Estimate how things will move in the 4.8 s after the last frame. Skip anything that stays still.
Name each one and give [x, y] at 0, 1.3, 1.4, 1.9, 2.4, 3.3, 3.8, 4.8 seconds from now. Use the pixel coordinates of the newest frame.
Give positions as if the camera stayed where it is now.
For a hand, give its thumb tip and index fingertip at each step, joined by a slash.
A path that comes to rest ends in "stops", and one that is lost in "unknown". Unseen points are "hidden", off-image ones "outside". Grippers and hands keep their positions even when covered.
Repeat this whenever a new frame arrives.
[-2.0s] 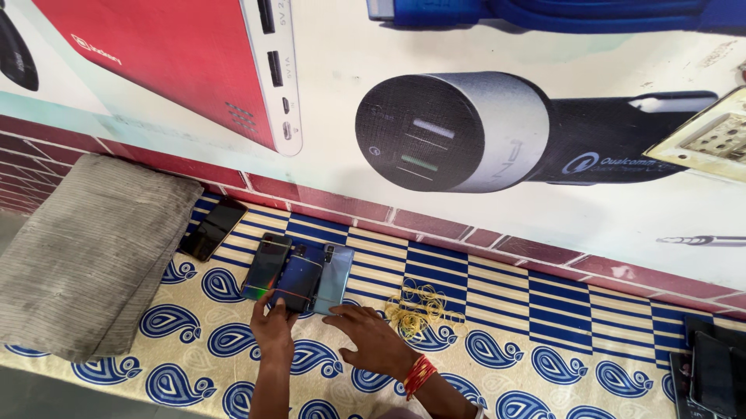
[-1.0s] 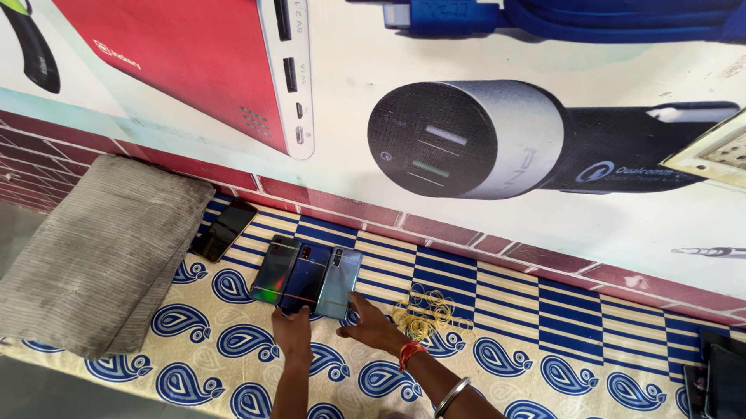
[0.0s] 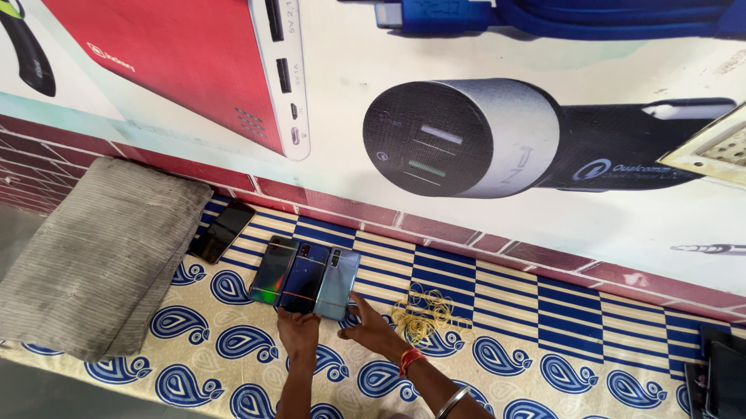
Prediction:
left hand: [308, 289]/[299, 285] [344, 313]/[315, 298] [345, 313]/[320, 299] [373, 320]/[372, 307] [407, 328]/[402, 321] [417, 324]/[418, 318] [403, 332]/[405, 328] [433, 326]/[430, 321]
right hand: [325, 334]/[344, 281] [333, 346]/[329, 301] [331, 344]/[326, 302] [364, 338]/[362, 312] [422, 339]/[431, 320] [437, 322]/[433, 313] [431, 341]/[426, 322] [437, 331]/[431, 306]

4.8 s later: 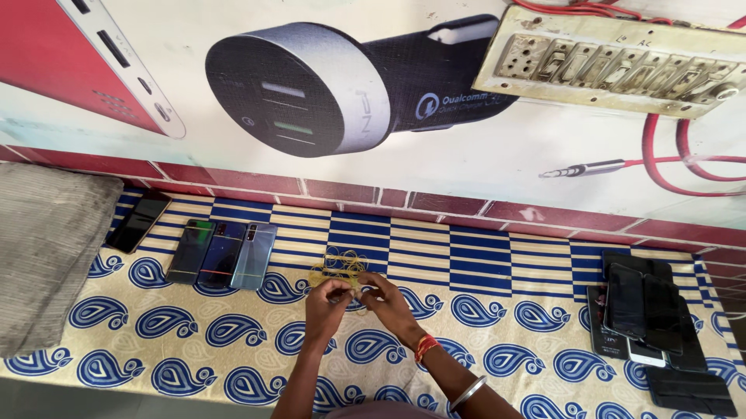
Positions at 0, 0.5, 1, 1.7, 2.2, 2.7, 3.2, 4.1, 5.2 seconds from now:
yellow rubber band: [354, 290] [353, 289] [354, 287] [355, 275] [379, 283] [438, 290] [495, 310] [547, 322] [554, 332]
left hand: [356, 287]/[354, 282] [347, 280]/[348, 278] [349, 280]/[353, 279] [349, 285]/[343, 266] [374, 282]/[378, 276] [438, 291]/[441, 283] [496, 314]/[498, 304] [545, 315]/[544, 311] [558, 328]/[557, 326]
right hand: [347, 287]/[344, 266] [347, 281]/[344, 279] [350, 277]/[348, 276] [361, 270]/[360, 272] [382, 279]/[377, 280] [442, 292]/[438, 292] [502, 317]/[498, 314] [557, 332]/[552, 333] [582, 332]/[614, 336]

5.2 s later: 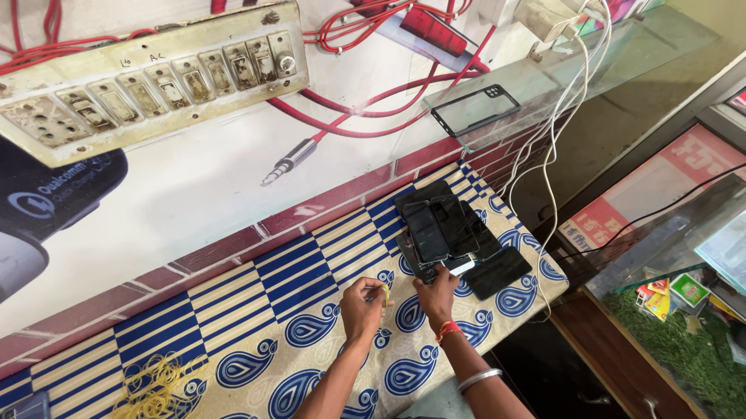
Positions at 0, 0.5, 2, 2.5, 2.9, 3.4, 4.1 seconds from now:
light blue phone with printed screen film: [416, 258] [419, 258] [387, 266] [369, 274] [345, 287] [314, 297] [297, 311]
yellow rubber band: [385, 293] [386, 295] [370, 292] [349, 275] [326, 283] [294, 293] [269, 318]
left hand: [385, 288]/[385, 286] [385, 289]/[386, 288] [371, 288]/[370, 286] [348, 268]/[346, 261] [327, 273]/[331, 269] [291, 281]/[299, 274] [267, 309]/[273, 305]
right hand: [413, 274]/[438, 259] [420, 289]/[445, 263] [385, 273]/[382, 288] [403, 285]/[359, 292] [375, 300]/[346, 304] [312, 292]/[312, 295] [300, 280]/[304, 295]

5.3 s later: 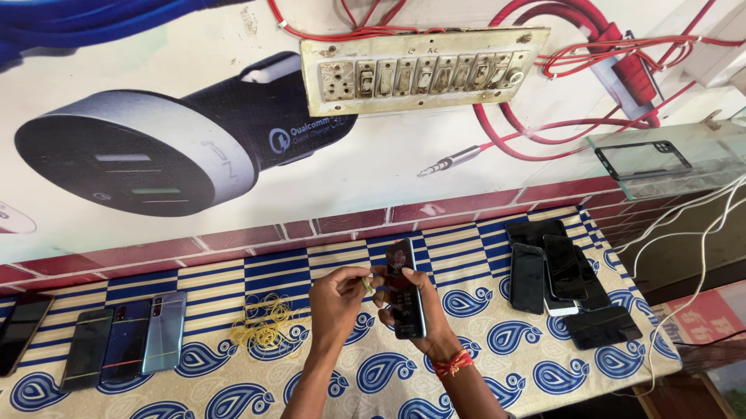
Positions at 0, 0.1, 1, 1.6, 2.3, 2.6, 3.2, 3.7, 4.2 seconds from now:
light blue phone with printed screen film: [404, 290] [405, 290] [404, 296] [393, 299] [382, 303] [376, 304] [374, 317] [366, 335] [365, 329]
yellow rubber band: [367, 283] [364, 280] [358, 286] [347, 285] [337, 293] [339, 284] [345, 277] [346, 310] [353, 306]
left hand: [366, 278]/[369, 270] [363, 277]/[363, 269] [355, 278]/[356, 273] [347, 284]/[346, 278] [315, 277]/[323, 284] [331, 271]/[344, 268] [357, 290]/[355, 263] [350, 327]/[345, 316] [351, 316]/[330, 315]
right hand: [407, 270]/[375, 272] [409, 268]/[373, 269] [421, 265]/[370, 270] [401, 268]/[356, 277] [388, 277]/[347, 287] [375, 283]/[341, 288] [356, 308]/[346, 321] [348, 333]/[325, 335] [359, 329]/[329, 328]

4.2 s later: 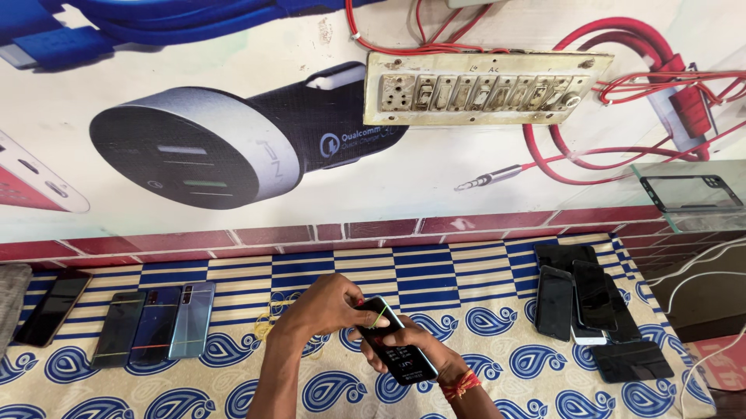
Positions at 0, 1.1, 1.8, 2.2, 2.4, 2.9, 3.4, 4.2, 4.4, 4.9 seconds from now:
light blue phone with printed screen film: [394, 340] [378, 335] [392, 311] [394, 305] [390, 308] [389, 316] [387, 324] [381, 334] [382, 333] [382, 327]
yellow rubber band: [380, 315] [375, 302] [386, 275] [392, 272] [385, 276] [380, 285] [377, 292] stops
left hand: [378, 325]/[356, 321] [378, 298]/[362, 312] [323, 287]/[329, 279] [342, 290]/[338, 267] [347, 289]/[328, 272] [359, 280]/[336, 262] [371, 275]/[360, 296] [392, 318]/[374, 314] [385, 318]/[372, 310] [376, 300]/[375, 286]
right hand: [389, 339]/[357, 335] [373, 341]/[357, 334] [383, 310]/[368, 303] [381, 307]/[370, 298] [376, 312]/[368, 308] [372, 323]/[366, 320] [369, 333]/[362, 329] [364, 354]/[369, 342] [364, 353]/[365, 345] [368, 337]/[359, 329]

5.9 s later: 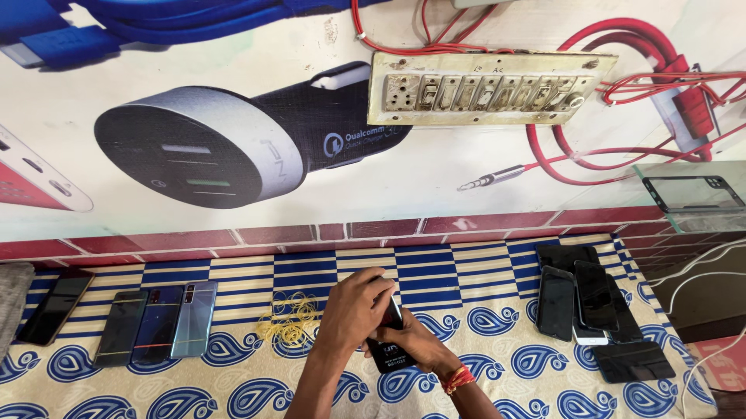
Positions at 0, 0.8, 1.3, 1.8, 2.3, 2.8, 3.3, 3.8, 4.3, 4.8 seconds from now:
light blue phone with printed screen film: [388, 331] [391, 318] [387, 322] [389, 324] [389, 323] [392, 321] [395, 323] [393, 325] [399, 312] [402, 313]
yellow rubber band: hidden [384, 283] [386, 287] [388, 291] [387, 291] [391, 287] [391, 288] [390, 290] [402, 280] [399, 279]
left hand: [390, 290]/[391, 282] [372, 300]/[370, 270] [368, 293]/[373, 273] [370, 294]/[377, 273] [371, 294]/[378, 274] [372, 288]/[370, 278] [366, 291]/[367, 274] [367, 292]/[372, 273] [364, 297]/[382, 289] [369, 309]/[371, 304]
right hand: [373, 333]/[372, 324] [385, 314]/[370, 312] [414, 280]/[358, 316] [410, 286]/[359, 314] [412, 285]/[359, 315] [417, 278]/[363, 309] [421, 276]/[367, 306] [417, 277]/[365, 310] [430, 272]/[376, 297] [432, 273]/[375, 293]

